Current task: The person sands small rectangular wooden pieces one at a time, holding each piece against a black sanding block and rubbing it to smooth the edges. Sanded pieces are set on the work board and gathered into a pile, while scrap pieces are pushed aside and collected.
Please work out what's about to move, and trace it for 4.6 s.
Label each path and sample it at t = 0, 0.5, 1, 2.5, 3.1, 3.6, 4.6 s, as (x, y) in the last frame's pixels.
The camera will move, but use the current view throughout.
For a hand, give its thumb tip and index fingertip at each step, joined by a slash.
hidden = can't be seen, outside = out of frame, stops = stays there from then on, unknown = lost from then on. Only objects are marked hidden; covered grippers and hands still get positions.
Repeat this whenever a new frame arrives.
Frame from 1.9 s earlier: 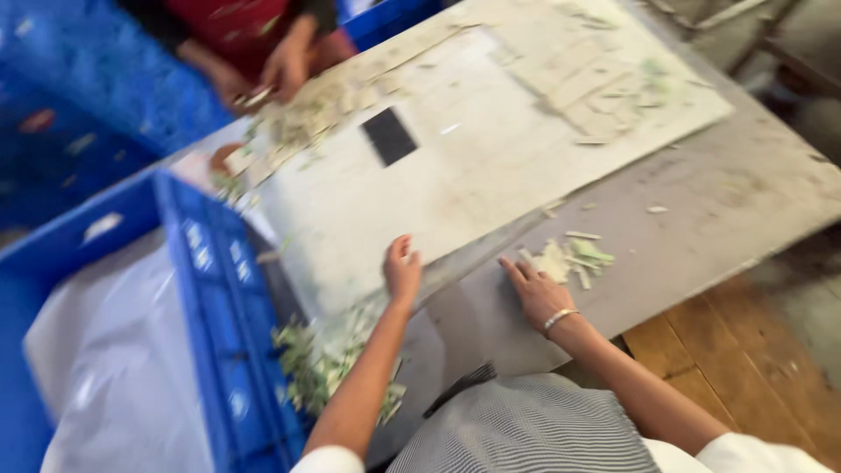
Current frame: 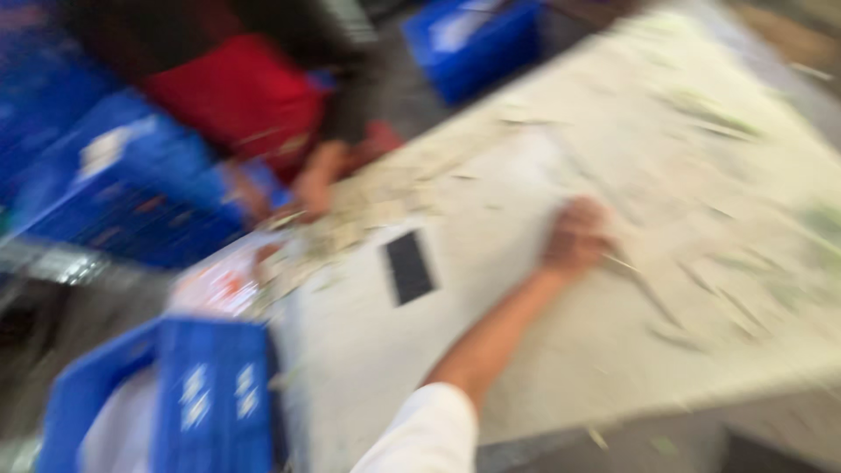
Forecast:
long ridged cream piece with green underside: hidden (665, 188) (665, 188) (665, 188) (655, 185) (456, 439) outside
rectangular ridged cream piece: hidden (646, 247) (654, 243) (404, 395) stops
squarish ridged cream piece: hidden (714, 215) (715, 215) (467, 376) stops
left hand: (622, 235)/(608, 204) (541, 272)/(533, 245) (635, 284)/(630, 237) (527, 342)/(522, 310) (615, 224)/(667, 187) (418, 452)/(463, 451) outside

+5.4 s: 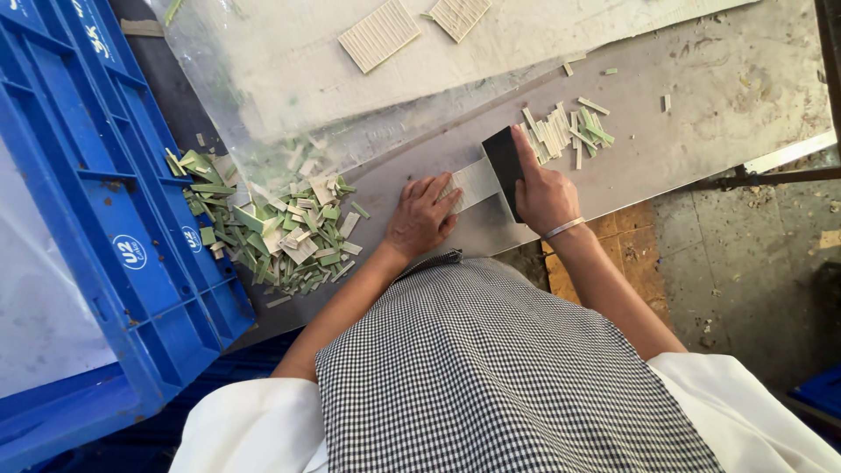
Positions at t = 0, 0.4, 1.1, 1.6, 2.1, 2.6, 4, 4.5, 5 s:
large black rectangular scraper plate: (506, 171) (505, 173) (514, 145) (503, 168) (500, 137) (497, 163) (492, 157) (473, 154) (467, 137)
long ridged cream piece with green underside: (470, 185) (471, 185) (472, 184) (470, 184) (472, 181) (471, 183) (471, 178) (466, 182) (454, 175)
left hand: (452, 218)/(457, 191) (454, 219)/(459, 191) (454, 219)/(459, 190) (455, 216)/(460, 189) (456, 214)/(460, 187) (455, 215)/(461, 187) (456, 212)/(461, 184) (455, 212)/(459, 186) (450, 205)/(446, 174)
right hand: (522, 185)/(522, 125) (517, 189)/(518, 128) (522, 157)/(535, 90) (516, 179)/(523, 116) (510, 151)/(518, 83) (510, 174)/(512, 111) (504, 167)/(510, 104) (497, 175)/(482, 122) (491, 158)/(474, 102)

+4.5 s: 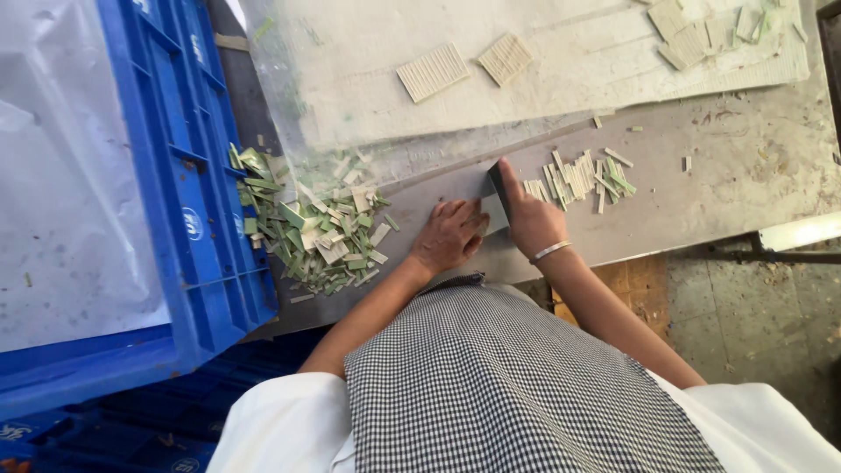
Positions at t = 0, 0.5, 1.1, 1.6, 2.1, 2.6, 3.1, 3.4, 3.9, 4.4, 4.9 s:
large black rectangular scraper plate: (499, 189) (495, 174) (489, 194) (482, 200) (491, 191) (530, 175) (512, 192) (507, 194) (501, 177) (506, 198) (499, 197)
long ridged cream piece with green underside: (490, 214) (479, 208) (475, 210) (468, 219) (465, 203) (467, 202) (477, 205) stops
left hand: (476, 241)/(483, 217) (471, 235)/(472, 205) (468, 234)/(469, 208) (466, 234)/(463, 220) (454, 230)/(452, 204) (457, 229)/(453, 202) (466, 233)/(463, 204) (468, 231)/(464, 203) (468, 232)/(464, 204) (469, 233)/(465, 204) (467, 228)/(462, 213)
right hand: (520, 212)/(512, 160) (515, 196)/(506, 143) (505, 213)/(493, 169) (484, 228)/(474, 185) (506, 198)/(491, 155) (542, 188)/(549, 130) (526, 204)/(530, 146) (521, 205)/(522, 148) (518, 187)/(508, 132) (519, 209)/(523, 152) (513, 215)/(512, 162)

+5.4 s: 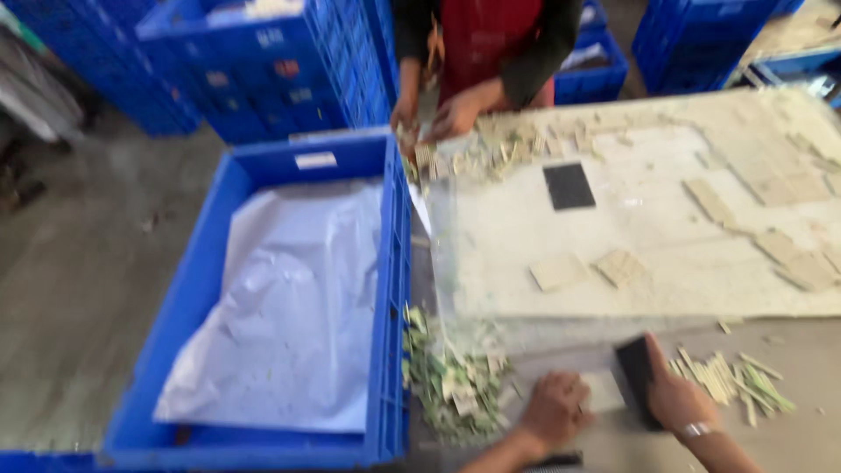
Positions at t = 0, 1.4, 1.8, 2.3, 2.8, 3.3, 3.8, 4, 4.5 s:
large black rectangular scraper plate: (637, 380) (641, 380) (656, 401) (645, 370) (642, 399) (619, 389) (635, 396) (625, 396) (633, 367)
left hand: (592, 421)/(584, 394) (579, 416)/(574, 381) (580, 410)/(578, 372) (584, 414)/(586, 376) (583, 424)/(585, 401) (588, 428)/(588, 405) stops
right hand: (655, 387)/(650, 334) (657, 391)/(652, 330) (665, 422)/(670, 366) (659, 382)/(685, 333) (658, 419)/(670, 360) (640, 422)/(633, 361) (651, 411)/(659, 352) (638, 410)/(643, 352) (642, 383)/(646, 324)

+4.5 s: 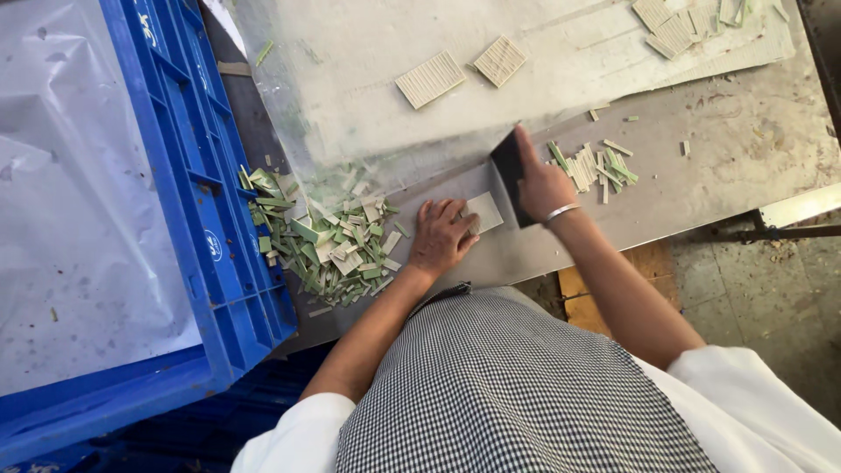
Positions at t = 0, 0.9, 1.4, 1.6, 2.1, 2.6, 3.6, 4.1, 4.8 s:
large black rectangular scraper plate: (511, 175) (499, 205) (502, 202) (497, 205) (495, 208) (495, 211) (494, 210) (485, 187) (482, 203)
right hand: (519, 187)/(523, 126) (512, 221)/(510, 167) (515, 211)/(520, 156) (509, 217)/(513, 162) (509, 217)/(510, 164) (509, 224)/(511, 170) (507, 221)/(510, 163) (501, 200)/(501, 143) (498, 217)/(494, 164)

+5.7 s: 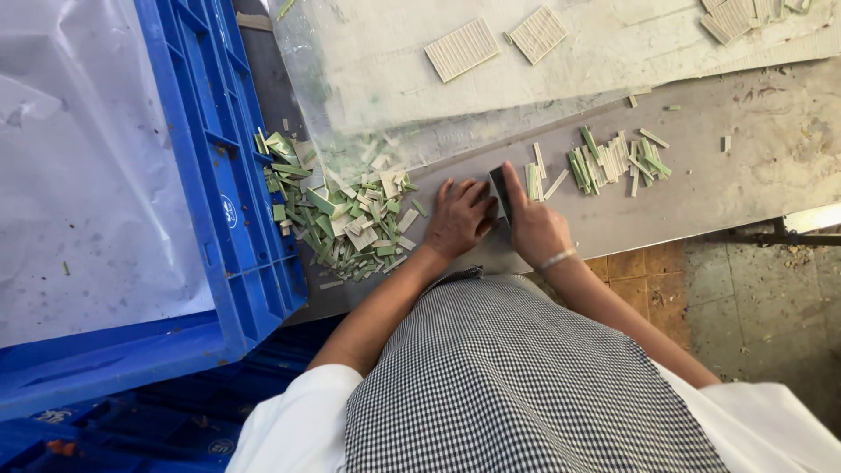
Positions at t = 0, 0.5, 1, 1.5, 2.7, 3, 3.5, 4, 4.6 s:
large black rectangular scraper plate: (501, 192) (540, 201) (540, 218) (514, 206) (529, 201) (521, 190) (512, 191) (497, 179) (507, 189)
long ridged cream piece with green underside: (494, 201) (483, 197) (480, 192) hidden (494, 191) stops
left hand: (493, 223)/(492, 199) (476, 227)/(468, 190) (481, 166)/(483, 169) (488, 209)/(480, 181) (490, 212)/(489, 174) (490, 212)/(491, 177) (491, 211)/(494, 190) (491, 211)/(492, 192) (489, 210)/(490, 196)
right hand: (517, 215)/(512, 158) (550, 206)/(570, 144) (545, 225)/(572, 173) (522, 209)/(539, 157) (540, 210)/(564, 155) (530, 200)/(546, 143) (526, 202)/(535, 145) (509, 181)/(501, 132) (522, 198)/(526, 140)

